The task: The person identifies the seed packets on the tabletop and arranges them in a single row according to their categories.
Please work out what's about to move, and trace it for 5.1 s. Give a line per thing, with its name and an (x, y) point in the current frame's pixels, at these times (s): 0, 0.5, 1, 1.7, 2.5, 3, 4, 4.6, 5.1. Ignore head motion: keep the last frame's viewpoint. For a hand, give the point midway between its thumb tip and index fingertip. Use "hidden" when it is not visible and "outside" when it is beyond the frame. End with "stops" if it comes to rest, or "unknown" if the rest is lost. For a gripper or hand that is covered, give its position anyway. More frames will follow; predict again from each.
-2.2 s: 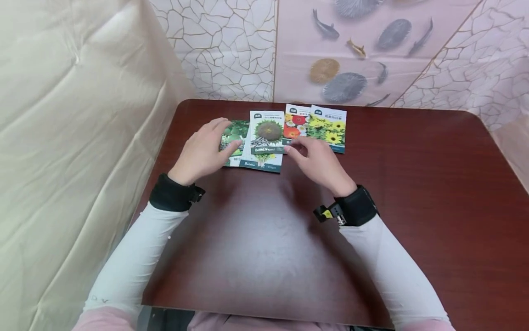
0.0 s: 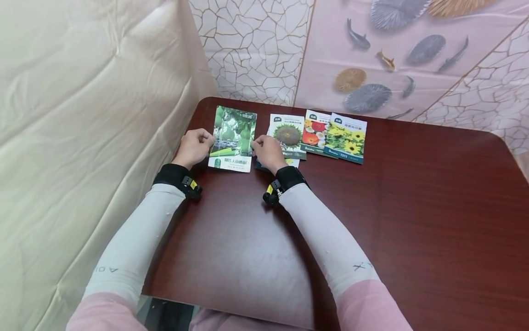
green gourd seed packet: (233, 139) (237, 141) (237, 157) (238, 200) (233, 211) (237, 209) (258, 223) stops
left hand: (220, 141) (223, 141) (217, 158) (205, 206) (203, 220) (204, 220) (206, 208) (271, 180) (293, 179)
right hand: (258, 146) (261, 148) (259, 164) (250, 212) (250, 226) (250, 225) (262, 213) (315, 186) (331, 186)

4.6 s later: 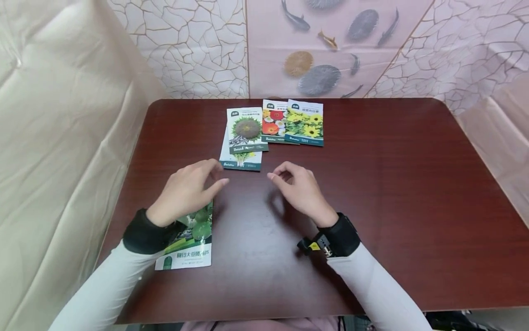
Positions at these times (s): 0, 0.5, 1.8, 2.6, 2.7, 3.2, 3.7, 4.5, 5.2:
yellow sunflowers seed packet: (305, 122) (305, 122) (304, 123) (304, 122) (306, 123) (310, 121) (310, 121) (284, 140) (273, 148)
left hand: (230, 178) (253, 173) (282, 132) (292, 125) (292, 127) (296, 128) (295, 126) (258, 158) (248, 167)
right hand: (275, 177) (291, 175) (322, 132) (325, 132) (326, 131) (328, 131) (330, 127) (316, 145) (304, 150)

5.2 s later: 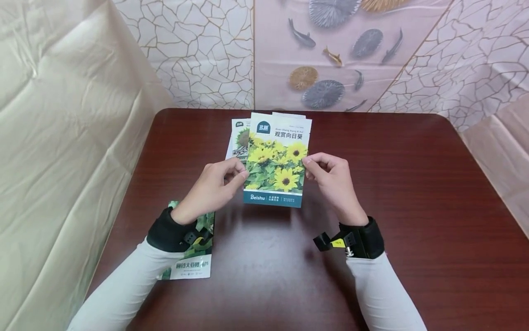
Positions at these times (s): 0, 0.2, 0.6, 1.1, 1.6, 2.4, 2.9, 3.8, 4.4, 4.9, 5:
yellow sunflowers seed packet: (277, 160) (265, 172) (241, 212) (236, 230) (236, 233) stops
left hand: (252, 178) (243, 187) (220, 221) (216, 239) (215, 241) (214, 239) (217, 226) (236, 189) (235, 153) (236, 150) (237, 149)
right hand: (308, 162) (296, 173) (270, 207) (265, 222) (268, 227) (267, 226) (272, 206) (289, 183) (275, 150) (274, 142) (274, 142)

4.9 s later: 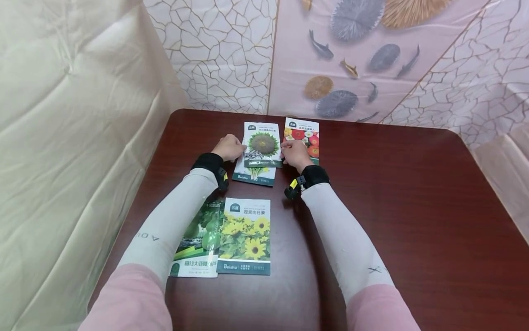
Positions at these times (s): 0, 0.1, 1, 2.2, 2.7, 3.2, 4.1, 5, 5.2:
sunflower head seed packet: (263, 144) (262, 144) (267, 140) (287, 198) (291, 204) (294, 230) (294, 236) stops
left hand: (249, 153) (250, 153) (256, 143) (260, 213) (267, 213) (273, 235) (274, 237) (272, 229) (268, 212)
right hand: (286, 147) (286, 147) (287, 148) (320, 208) (320, 213) (322, 236) (319, 240) (320, 223) (317, 205)

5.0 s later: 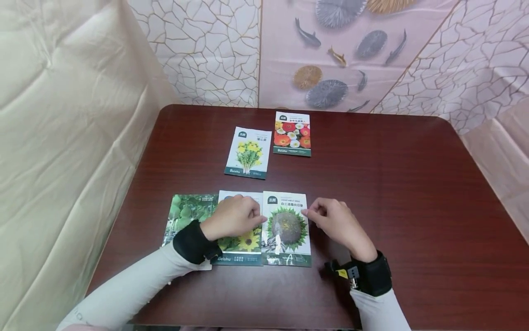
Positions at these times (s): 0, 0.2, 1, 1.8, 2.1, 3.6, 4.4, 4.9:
dandelion seed packet: (249, 153) (249, 153) (249, 153) (241, 154) (242, 153) (263, 147) (300, 216) (320, 222)
left hand: (263, 221) (259, 204) (234, 155) (234, 155) (235, 155) (248, 153) (276, 222) (297, 222)
right hand: (311, 213) (307, 195) (273, 159) (272, 158) (273, 159) (293, 150) (334, 221) (349, 221)

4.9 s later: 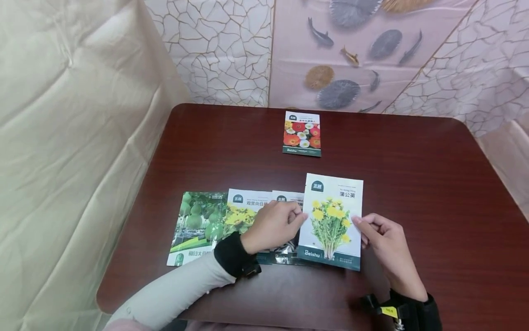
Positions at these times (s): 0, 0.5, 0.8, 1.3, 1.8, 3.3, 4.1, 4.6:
dandelion seed packet: (331, 222) (345, 232) (344, 231) (339, 231) stops
left hand: (306, 221) (321, 228) (320, 228) (318, 229) (311, 211) (276, 145) (289, 139) (286, 139)
right hand: (359, 222) (369, 230) (367, 229) (363, 230) (352, 210) (327, 140) (322, 136) (313, 136)

